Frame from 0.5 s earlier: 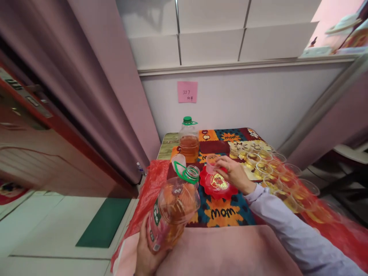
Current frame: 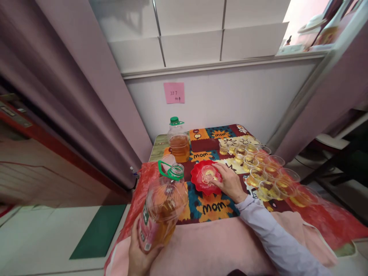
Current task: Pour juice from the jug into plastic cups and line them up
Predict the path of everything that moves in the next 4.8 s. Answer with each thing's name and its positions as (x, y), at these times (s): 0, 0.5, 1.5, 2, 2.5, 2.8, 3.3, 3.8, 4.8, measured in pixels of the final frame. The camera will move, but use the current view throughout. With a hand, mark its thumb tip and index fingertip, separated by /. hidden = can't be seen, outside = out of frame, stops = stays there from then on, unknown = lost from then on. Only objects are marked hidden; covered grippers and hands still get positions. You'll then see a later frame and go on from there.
open juice jug with pink label: (164, 209) (162, 208) (173, 204) (171, 203) (170, 204) (172, 200) (172, 201) (172, 201) (173, 198)
right hand: (211, 178)/(211, 165) (202, 181)/(213, 163) (195, 201)/(190, 173) (195, 196)/(191, 175) (200, 187)/(192, 174) (199, 188)/(193, 173) (200, 186)/(193, 173) stops

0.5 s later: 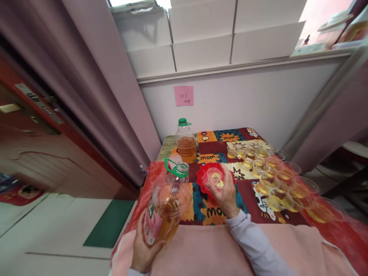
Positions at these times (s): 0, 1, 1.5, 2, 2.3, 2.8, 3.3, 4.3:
open juice jug with pink label: (167, 205) (177, 202) (175, 201) (174, 202) (176, 199) (176, 199) (176, 199) (177, 196)
left hand: (162, 234)/(144, 209) (171, 232)/(148, 202) (167, 229)/(148, 202) (163, 227)/(145, 199) (166, 223)/(144, 195) (167, 221)/(144, 196) (169, 219)/(145, 195) (170, 218)/(145, 193)
right hand: (206, 183)/(219, 165) (198, 201)/(195, 174) (199, 196)/(196, 175) (204, 188)/(197, 174) (203, 188)/(198, 173) (204, 187)/(198, 174) stops

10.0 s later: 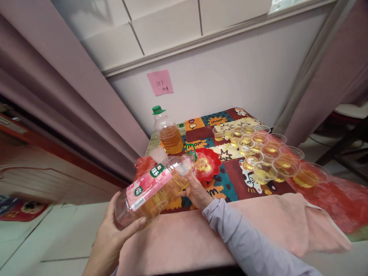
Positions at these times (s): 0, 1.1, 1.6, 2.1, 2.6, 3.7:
open juice jug with pink label: (154, 188) (158, 189) (157, 198) (154, 198) (153, 198) (150, 199)
clear plastic cup: (202, 163) (202, 163) (202, 163) (202, 163) (201, 162) (220, 135)
right hand: (185, 171)/(179, 165) (182, 174)/(183, 161) (172, 196)/(174, 168) (182, 187)/(183, 165) (196, 164)/(195, 154) (219, 143)/(221, 130)

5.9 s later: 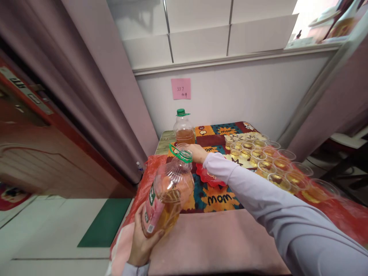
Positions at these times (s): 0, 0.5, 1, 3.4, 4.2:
open juice jug with pink label: (167, 195) (167, 195) (167, 195) (179, 189) (177, 190)
clear plastic cup: hidden (190, 148) (191, 136) (214, 165) (214, 165)
right hand: (181, 154)/(177, 152) (193, 149)/(192, 152) (193, 136)/(192, 138) (196, 194)/(197, 169) (198, 185)/(193, 173)

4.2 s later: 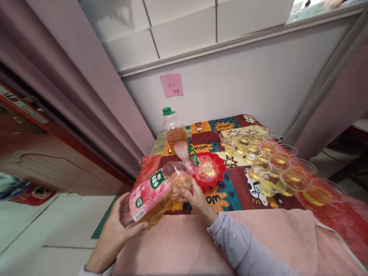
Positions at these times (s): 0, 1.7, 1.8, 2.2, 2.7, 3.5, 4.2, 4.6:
open juice jug with pink label: (159, 194) (161, 186) stops
left hand: (148, 216)/(132, 193) (150, 204)/(135, 183) stops
right hand: (179, 189)/(180, 175) (185, 180)/(185, 173) stops

